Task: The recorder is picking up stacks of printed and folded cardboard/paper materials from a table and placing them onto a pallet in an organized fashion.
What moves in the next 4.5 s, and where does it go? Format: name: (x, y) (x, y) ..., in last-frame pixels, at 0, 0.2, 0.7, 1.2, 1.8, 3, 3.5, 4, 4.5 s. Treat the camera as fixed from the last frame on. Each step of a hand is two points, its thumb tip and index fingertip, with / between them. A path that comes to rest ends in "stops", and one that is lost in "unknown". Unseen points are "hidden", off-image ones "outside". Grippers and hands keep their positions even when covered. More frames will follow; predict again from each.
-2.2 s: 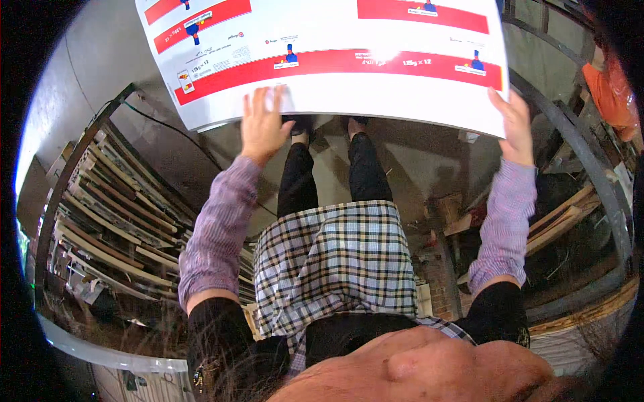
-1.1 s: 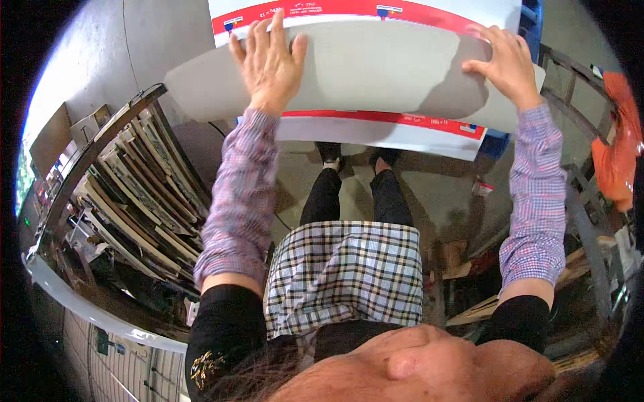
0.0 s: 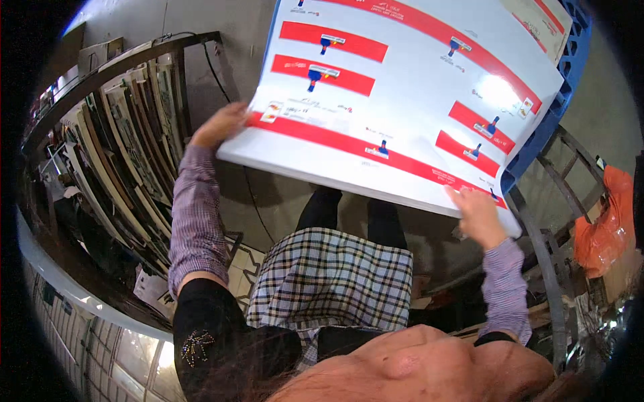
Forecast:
stack of red-and-white printed sheets: (397, 100) (406, 102) (413, 104) (407, 101) (408, 107) (427, 119) (427, 120) (420, 146) (453, 41)
left hand: (252, 114)/(254, 107) (276, 129)/(274, 123) (292, 94)/(293, 75) (287, 122)/(286, 105) (204, 73)/(202, 74) (333, 40)/(330, 37) (317, 28)/(309, 17) (275, 64)/(256, 78) outside
right hand: (469, 216)/(452, 190) (445, 216)/(439, 194) (498, 14)/outside (516, 36)/(513, 18) (437, 180)/(447, 145) (522, 144)/(528, 139) (536, 142)/(535, 140) (547, 200)/(543, 208) (562, 139)/(575, 157)

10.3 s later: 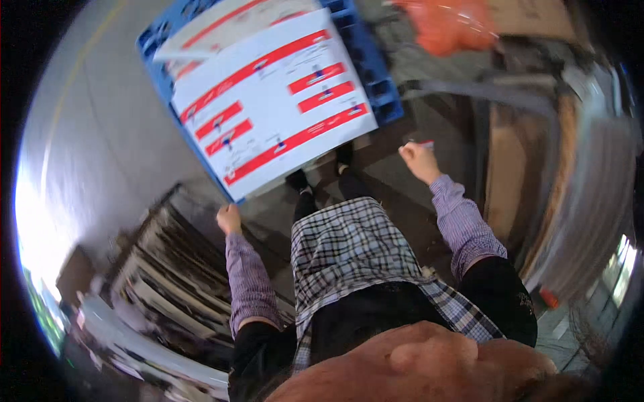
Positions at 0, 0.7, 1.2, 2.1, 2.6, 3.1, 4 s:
stack of red-and-white printed sheets: (270, 109) (276, 122) (280, 125) (274, 123) (286, 134) (293, 142) (301, 146)
left hand: (231, 205)/(232, 209) (238, 211)/(235, 212) (254, 195)/(252, 196) (264, 164)/(260, 160) (251, 142)/(239, 130) (250, 140)/(233, 134) (246, 215)/(246, 216)
right hand: (400, 150)/(406, 154) (362, 108)/(373, 107) (366, 98)/(375, 105) (323, 132)/(303, 123) (315, 107)/(306, 97) (316, 108)/(312, 93) (361, 173)/(340, 166)

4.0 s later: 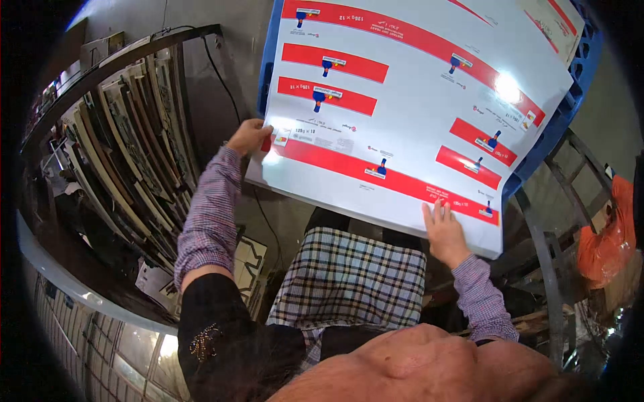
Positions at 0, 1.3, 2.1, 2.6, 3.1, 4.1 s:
stack of red-and-white printed sheets: (402, 116) (410, 123) (405, 178) (424, 163) (424, 161) (424, 189)
left hand: (272, 128)/(270, 126) (314, 91)/(306, 91) (391, 89)/(378, 89) (382, 97)/(377, 96) (377, 86)/(375, 87) (259, 69)/(250, 83)
right hand: (436, 233)/(429, 205) (501, 64)/(506, 56) (383, 227)/(402, 193) (482, 158)/(490, 158) (508, 183)/(514, 180) (527, 233)/(526, 238)

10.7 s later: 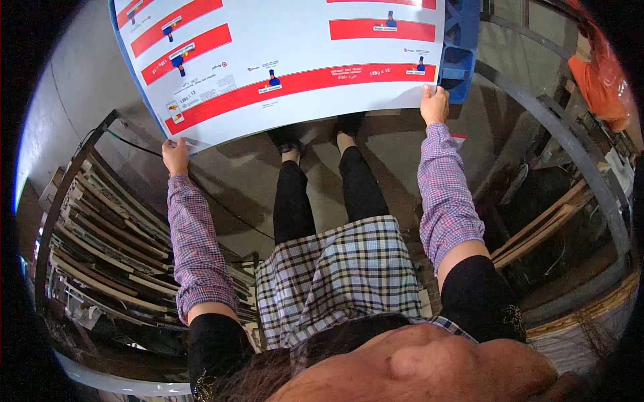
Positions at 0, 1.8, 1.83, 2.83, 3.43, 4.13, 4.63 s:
stack of red-and-white printed sheets: (287, 40) (256, 68) (258, 76) (205, 49) (165, 137) (240, 103) (224, 112)
left hand: (180, 136)/(166, 139) (263, 146)/(262, 137) (266, 156)/(264, 145) (154, 96)/(121, 100) (188, 159)/(193, 164) (185, 136)/(186, 131) (185, 127)/(170, 129)
right hand: (425, 84)/(435, 89) (416, 119)/(386, 92) (421, 126)/(388, 99) (387, 60)/(396, 34) (406, 166)/(367, 152) outside outside

